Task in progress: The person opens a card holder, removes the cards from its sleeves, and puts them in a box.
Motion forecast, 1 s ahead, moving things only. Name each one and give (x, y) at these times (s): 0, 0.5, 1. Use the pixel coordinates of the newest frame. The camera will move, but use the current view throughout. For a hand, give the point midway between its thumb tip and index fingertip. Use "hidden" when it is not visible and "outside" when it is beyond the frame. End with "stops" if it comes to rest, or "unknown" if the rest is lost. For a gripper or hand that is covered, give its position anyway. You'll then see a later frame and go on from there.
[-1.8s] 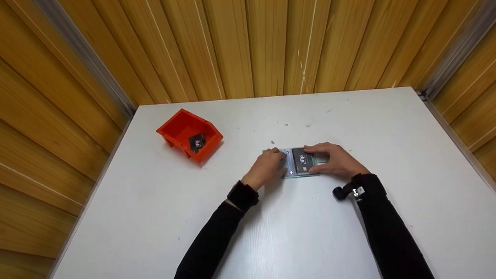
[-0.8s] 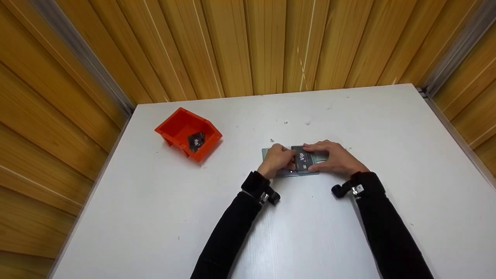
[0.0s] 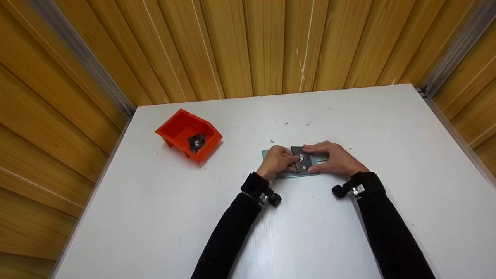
black VIP card: (301, 159) (286, 159) hidden
left hand: (301, 161) (286, 162) unknown

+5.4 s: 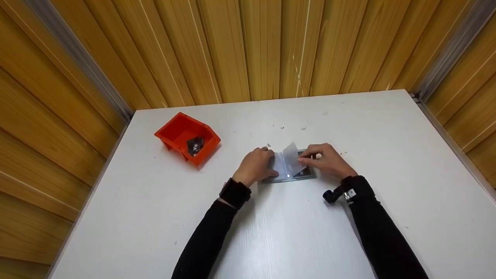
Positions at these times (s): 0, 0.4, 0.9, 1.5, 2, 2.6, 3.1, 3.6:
black VIP card: (304, 170) (304, 170) (304, 170) (304, 170) (297, 164) (297, 164) (284, 164) hidden
left hand: (279, 166) (282, 152) (280, 172) (298, 164) (297, 164) (300, 167) (286, 169) unknown
right hand: (302, 164) (290, 169) (306, 169) stops

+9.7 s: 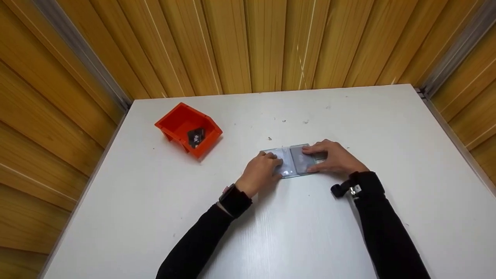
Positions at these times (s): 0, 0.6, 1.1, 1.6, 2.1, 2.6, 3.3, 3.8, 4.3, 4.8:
black VIP card: hidden (302, 161) (302, 161) (302, 161) (302, 159) (302, 160) (302, 159) (290, 159) (276, 145) (267, 126)
left hand: (286, 172) (284, 168) (288, 166) (297, 160) (301, 157) (300, 157) (304, 157) (291, 157) (275, 145) (269, 125)
right hand: (309, 164) (301, 156) (295, 161) (308, 164) stops

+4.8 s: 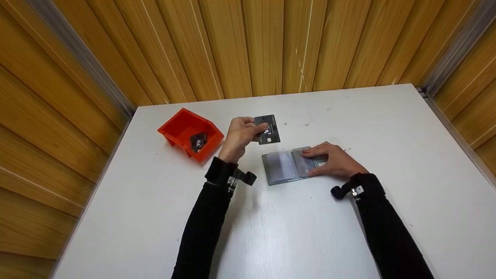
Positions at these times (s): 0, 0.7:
black VIP card: (267, 129) (255, 120)
left hand: (269, 129) (256, 117)

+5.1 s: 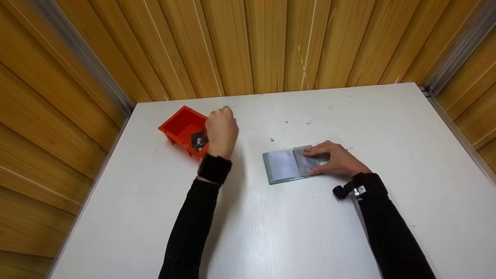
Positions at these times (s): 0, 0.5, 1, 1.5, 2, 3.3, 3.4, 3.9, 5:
black VIP card: hidden hidden (306, 163) (306, 163) (306, 163) (304, 161) (304, 161) (304, 161) (271, 144)
left hand: (235, 120) (283, 169) (283, 170) (288, 163) (285, 173) (300, 159) (301, 159) (305, 161) (272, 144)
right hand: (311, 166) (310, 166) (305, 154) (294, 163) (309, 166) stops

